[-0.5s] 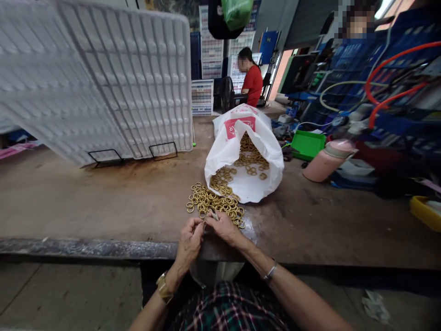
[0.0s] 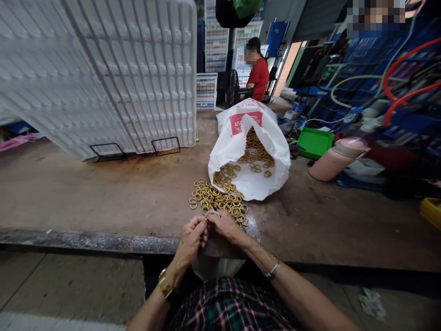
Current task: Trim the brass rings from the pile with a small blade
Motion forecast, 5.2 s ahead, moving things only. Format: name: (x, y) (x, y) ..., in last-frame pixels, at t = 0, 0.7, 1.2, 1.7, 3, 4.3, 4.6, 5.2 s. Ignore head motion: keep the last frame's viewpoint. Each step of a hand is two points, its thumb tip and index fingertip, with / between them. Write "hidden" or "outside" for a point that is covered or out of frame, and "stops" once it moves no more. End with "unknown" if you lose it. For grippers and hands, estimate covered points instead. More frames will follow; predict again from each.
small blade with white handle: (214, 213) (214, 213) (209, 217) (188, 203) (204, 218) (205, 234) (196, 219) (188, 209)
bunch of brass rings: (204, 230) (202, 231) (203, 229) (181, 238) (192, 232) (200, 246) (190, 260) (179, 253)
brass ring: hidden hidden hidden hidden (195, 225) (202, 235) (195, 236) hidden
left hand: (206, 220)/(207, 225) (203, 220)/(203, 226) (203, 223)/(204, 230) (183, 220)/(186, 224) (194, 225)/(197, 228) (201, 233)/(202, 240) (192, 238)/(194, 245) (182, 238)/(184, 238)
right hand: (209, 217)/(210, 225) (210, 216)/(207, 222) (215, 222)/(211, 220) (194, 203)/(193, 202) (198, 219)/(201, 229) (211, 237)/(205, 235) (205, 222)/(199, 217) (194, 208)/(193, 204)

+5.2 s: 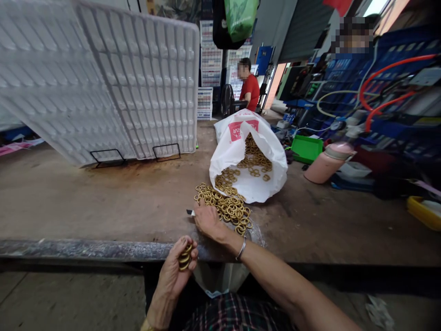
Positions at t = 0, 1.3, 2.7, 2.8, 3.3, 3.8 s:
small blade with white handle: (191, 212) (210, 225) (223, 197) (229, 190) (232, 191) (234, 198)
bunch of brass rings: (185, 257) (200, 249) (205, 289) (206, 284) hidden hidden
left hand: (188, 240)/(189, 241) (202, 234)/(203, 240) (213, 272)/(212, 281) (212, 268)/(212, 280) (215, 260)/(213, 255) (220, 270)/(222, 275)
right hand: (197, 212)/(195, 208) (203, 230)/(205, 237) (227, 203)/(221, 196) (232, 194)/(228, 189) (232, 193)/(231, 190) (229, 198)/(225, 196)

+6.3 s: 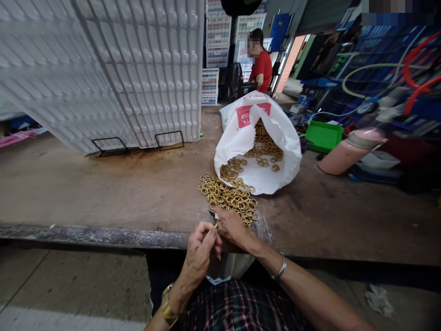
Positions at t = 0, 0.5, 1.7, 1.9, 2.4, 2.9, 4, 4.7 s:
small blade with white handle: (214, 215) (209, 206) (214, 213) (215, 210) (212, 216) (211, 217) (202, 191) (204, 219)
bunch of brass rings: (216, 226) (203, 228) hidden hidden hidden hidden (191, 246) hidden
left hand: (216, 227)/(215, 237) (202, 224)/(204, 223) (207, 218)/(210, 220) (205, 217)/(207, 222) (203, 218)/(205, 226) (202, 218)/(203, 226) (193, 227)/(196, 235) (196, 216)/(196, 219)
right hand: (222, 221)/(216, 217) (216, 208)/(213, 204) (206, 211)/(209, 220) (206, 211)/(210, 221) (203, 214)/(203, 223) (211, 218)/(209, 224) (209, 191)/(207, 189) (205, 221)/(200, 220)

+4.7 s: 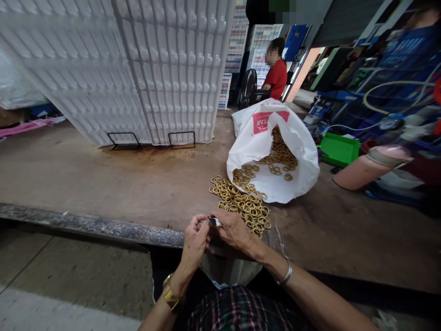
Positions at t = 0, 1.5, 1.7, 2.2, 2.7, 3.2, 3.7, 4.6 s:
small blade with white handle: (216, 222) (213, 223) (216, 207) (212, 190) (220, 205) (226, 212) (226, 217) (219, 218)
bunch of brass rings: hidden hidden (207, 253) (201, 245) hidden hidden hidden hidden
brass ring: (209, 220) (209, 227) (214, 227) hidden hidden hidden hidden hidden
brass ring: hidden hidden hidden hidden (215, 208) (219, 225) (217, 225) (220, 230)
left hand: (210, 218)/(208, 221) (210, 227)/(209, 235) (211, 229)/(211, 237) (206, 227)/(208, 228) (207, 217)/(205, 215) (215, 224)/(219, 223) (217, 222)/(217, 229) (219, 231)/(219, 240)
right hand: (217, 223)/(211, 222) (221, 227)/(215, 223) (224, 211)/(219, 208) (216, 192)/(214, 189) (218, 207)/(218, 213) (218, 220)/(218, 223) (218, 218)/(222, 227) (228, 225)/(221, 222)

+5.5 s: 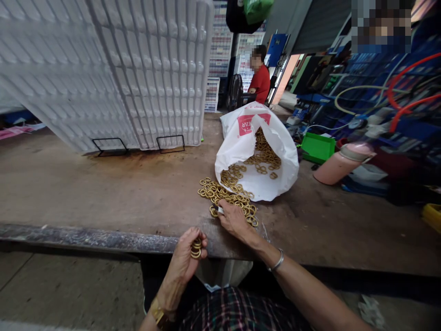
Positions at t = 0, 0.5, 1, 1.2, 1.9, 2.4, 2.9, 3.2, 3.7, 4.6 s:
small blade with white handle: (218, 210) (217, 217) (217, 215) (218, 218) (215, 216) (211, 218) (215, 220) (209, 228) (207, 223) (212, 227)
bunch of brass rings: (196, 248) (200, 243) (197, 243) (197, 244) (200, 247) (199, 248) (199, 250) hidden hidden (198, 259)
brass ring: (214, 212) (207, 222) (205, 218) (205, 220) (205, 224) (204, 224) (204, 227) (204, 228) (202, 231) hidden
left hand: (200, 228)/(200, 235) (205, 219)/(206, 221) (205, 221)/(204, 225) (203, 220)/(201, 226) (205, 224)/(207, 230) (204, 225)/(204, 232) (203, 227)/(203, 233) (203, 226)/(203, 233) (202, 231)/(201, 240) (202, 234)/(201, 238)
right hand: (221, 212)/(218, 209) (212, 218)/(211, 220) (209, 215)/(211, 217) (212, 219)/(212, 221) (207, 217)/(209, 226) (204, 219)/(206, 228) (209, 220)/(211, 231) (213, 230)/(209, 234) (214, 227)/(209, 227) (202, 227)/(202, 234)

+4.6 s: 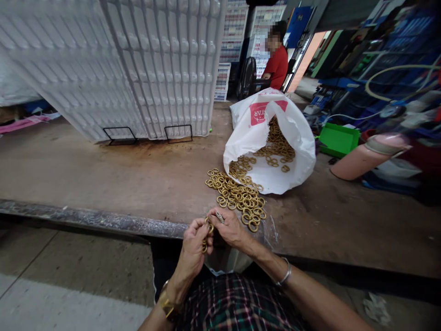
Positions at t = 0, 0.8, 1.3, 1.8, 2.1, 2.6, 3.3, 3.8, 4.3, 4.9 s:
small blade with white handle: (219, 217) (228, 220) (229, 218) (220, 229) (218, 229) (253, 224) (251, 227) (238, 220) (238, 225) (239, 220)
bunch of brass rings: (205, 246) (218, 256) (217, 252) (214, 245) (216, 245) (220, 252) (230, 250) (215, 238) (216, 238) hidden
brass ring: (209, 227) (220, 236) (220, 232) (218, 230) (217, 234) hidden hidden hidden hidden hidden
brass ring: hidden hidden hidden hidden hidden (247, 218) (245, 225) (229, 231) stops
left hand: (209, 222)/(208, 226) (222, 230)/(220, 234) (220, 228)/(220, 233) (217, 225)/(216, 230) (216, 227)/(216, 233) (225, 231)/(222, 236) (240, 231)/(236, 236) (227, 229)/(229, 225) (228, 231)/(229, 231) (228, 227)/(228, 234)
right hand: (210, 216)/(209, 223) (220, 224)/(223, 232) (221, 221)/(223, 231) (226, 234)/(220, 234) (225, 232)/(220, 230) (253, 227)/(247, 220) (250, 228)/(244, 225) (228, 229)/(228, 231) (230, 223)/(234, 234) (232, 224)/(232, 234)

